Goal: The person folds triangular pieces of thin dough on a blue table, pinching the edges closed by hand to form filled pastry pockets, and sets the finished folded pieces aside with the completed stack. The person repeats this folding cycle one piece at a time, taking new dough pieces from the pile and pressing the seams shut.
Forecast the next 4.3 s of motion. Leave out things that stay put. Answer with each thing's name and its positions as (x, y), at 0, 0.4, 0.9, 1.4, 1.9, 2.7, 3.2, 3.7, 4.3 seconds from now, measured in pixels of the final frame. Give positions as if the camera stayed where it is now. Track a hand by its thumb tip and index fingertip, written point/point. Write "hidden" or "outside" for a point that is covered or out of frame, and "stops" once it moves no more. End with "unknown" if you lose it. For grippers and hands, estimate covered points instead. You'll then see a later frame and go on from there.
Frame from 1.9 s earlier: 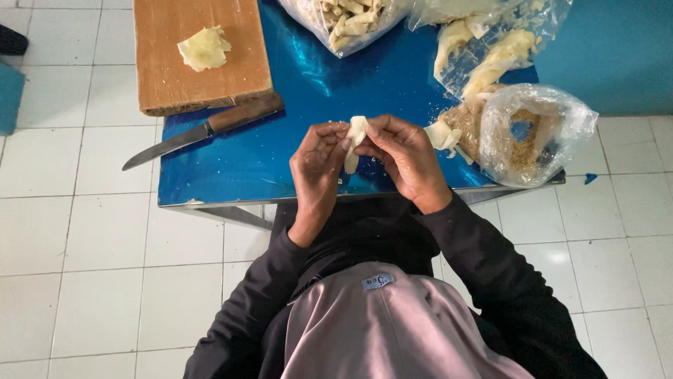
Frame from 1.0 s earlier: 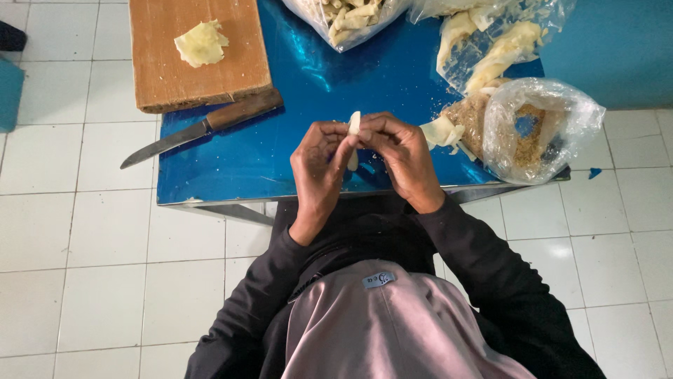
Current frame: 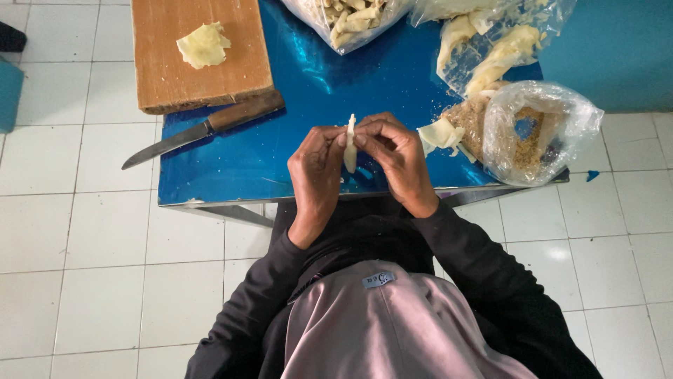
thin translucent dough wrapper: (351, 137) (351, 136) (369, 132) (352, 127) stops
small pale dough patch: (350, 154) (348, 154) (314, 138) (312, 131) (324, 139) (347, 146) (370, 123) (353, 142) (363, 138)
narrow torn dough strip: hidden hidden hidden hidden hidden hidden (310, 150) (295, 147) (275, 142)
left hand: (345, 135)/(346, 132) (341, 135)/(343, 136) (294, 126)/(305, 120) (307, 127)/(302, 116) (323, 136)/(328, 119) (339, 135)/(332, 128) (305, 136)/(303, 138) (305, 136)/(305, 121) (350, 163)/(348, 137)
right hand: (358, 138)/(355, 138) (361, 136)/(356, 137) (396, 126)/(380, 121) (355, 141)/(352, 133) (366, 115)/(357, 95) (353, 131)/(355, 129) (371, 120)/(375, 117) (353, 139)/(341, 130) (373, 127)/(369, 110)

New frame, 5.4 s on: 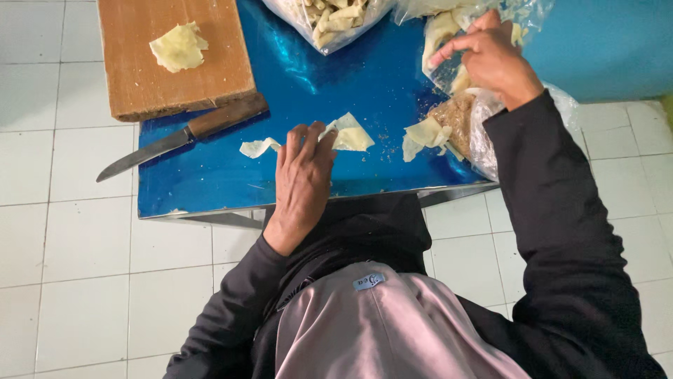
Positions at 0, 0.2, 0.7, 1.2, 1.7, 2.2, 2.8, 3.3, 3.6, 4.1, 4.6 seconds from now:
left hand: (332, 155)/(332, 131) (346, 167)/(340, 134) (352, 171)/(342, 138) (351, 172)/(342, 139) (351, 173)/(342, 139) (349, 172)/(342, 138) (344, 158)/(336, 140) (324, 144)/(305, 120) (324, 144)/(310, 134) (317, 126)/(316, 119) (338, 133)/(331, 111)
right hand: (474, 54)/(435, 55) (414, 112)/(374, 112) (384, 118)/(344, 116) (383, 124)/(357, 112) (386, 126)/(346, 116) (374, 117)/(331, 111) (481, 101)/(449, 95) (498, 148)/(503, 148) (498, 144)/(503, 147) (354, 130)/(358, 125) (371, 147)/(348, 136)

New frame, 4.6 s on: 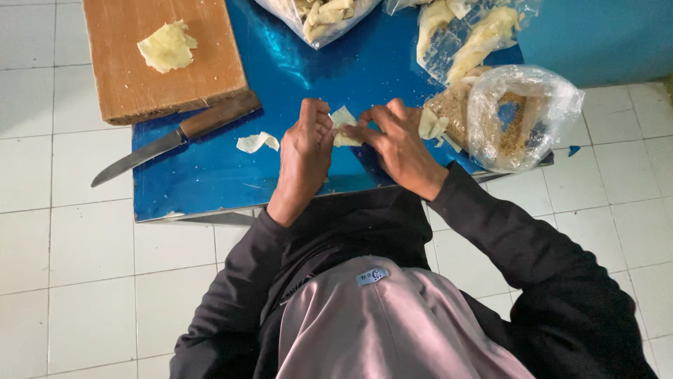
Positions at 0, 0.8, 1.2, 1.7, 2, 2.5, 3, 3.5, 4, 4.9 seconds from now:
left hand: (335, 128)/(326, 106) (341, 149)/(343, 121) (347, 153)/(356, 126) (349, 151)/(356, 123) (349, 152)/(354, 126) (347, 151)/(342, 117) (340, 134)/(343, 128) (340, 137)/(340, 129) (341, 124)/(337, 114) (328, 120)/(336, 106)
right hand: (369, 140)/(345, 130) (377, 139)/(381, 132) (370, 131)/(371, 127) (372, 138)/(365, 121) (369, 136)/(374, 130) (362, 138)/(359, 121) (355, 124)/(359, 119) (351, 133)/(348, 125) (345, 122)/(349, 119) (349, 117)/(348, 110)

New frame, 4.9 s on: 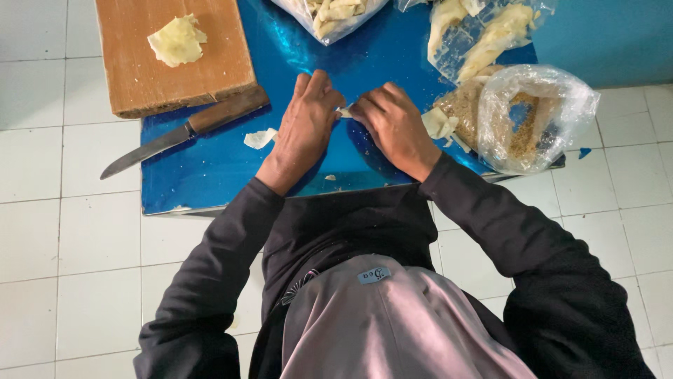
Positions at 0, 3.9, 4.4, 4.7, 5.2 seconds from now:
narrow torn dough strip: (260, 138) (300, 119) (304, 116) stops
left hand: (336, 117)/(344, 103) (307, 128)/(300, 113) (310, 128)/(304, 113) (314, 126)/(305, 114) (314, 121)/(309, 106)

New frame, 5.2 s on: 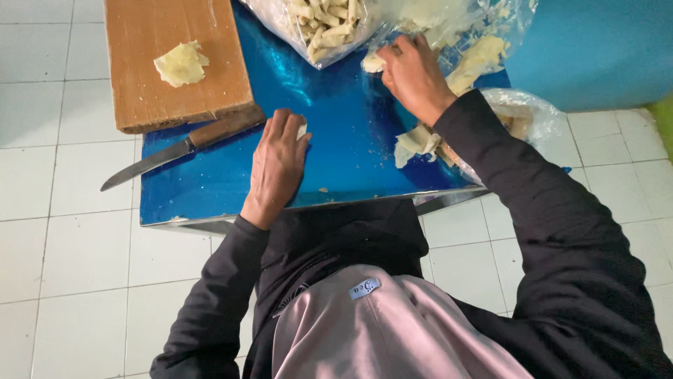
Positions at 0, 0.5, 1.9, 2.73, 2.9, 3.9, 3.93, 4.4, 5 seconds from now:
narrow torn dough strip: (302, 131) hidden (300, 127) (414, 148) (415, 164) stops
stack of triangular dough wrappers: hidden hidden (312, 173) (446, 92) (415, 103) (252, 150) (251, 150) (265, 154) (321, 132)
torn dough sheet: hidden hidden hidden hidden hidden (408, 114) (406, 114) (436, 90) (409, 142)
clear plastic wrapper bag: (415, 26) (398, 38) (405, 32) stops
left hand: (307, 139)/(303, 125) (320, 142)/(313, 136) (297, 128)/(306, 115) (411, 157)/(418, 120) (396, 146)/(396, 110) (245, 147)/(231, 131) (244, 148)/(229, 132) (259, 148)/(251, 138) (296, 141)/(322, 124)
right hand: (386, 66)/(379, 52) (400, 29)/(394, 17) (323, 160)/(327, 141) (450, 90)/(461, 69) (414, 95)/(417, 70) (436, 102)/(425, 103) (432, 102)/(422, 105) (445, 99)/(445, 92) (329, 155)/(331, 134)

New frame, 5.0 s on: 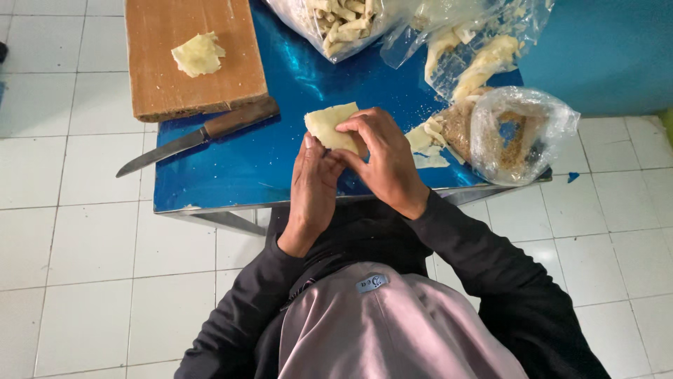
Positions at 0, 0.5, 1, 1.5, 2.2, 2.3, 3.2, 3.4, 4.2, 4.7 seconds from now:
stack of triangular dough wrappers: (333, 126) (332, 140) (310, 148) (267, 155) (262, 148) (260, 159) stops
thin translucent dough wrapper: hidden (346, 152) (354, 135) (342, 149) (351, 149) stops
left hand: (307, 135)/(333, 119) (335, 150)/(333, 128) (300, 152)/(301, 128) (251, 142)/(241, 121) (292, 160)/(289, 132) (317, 166)/(318, 141) (339, 181)/(342, 157) stops
right hand: (340, 150)/(343, 129) (348, 146)/(348, 147) (382, 123)/(376, 125) (357, 170)/(351, 160) (474, 93)/(462, 97) (480, 101)/(463, 102) (466, 112)/(450, 103) (465, 108)/(445, 102) (378, 133)/(350, 125) (383, 138)/(343, 130)

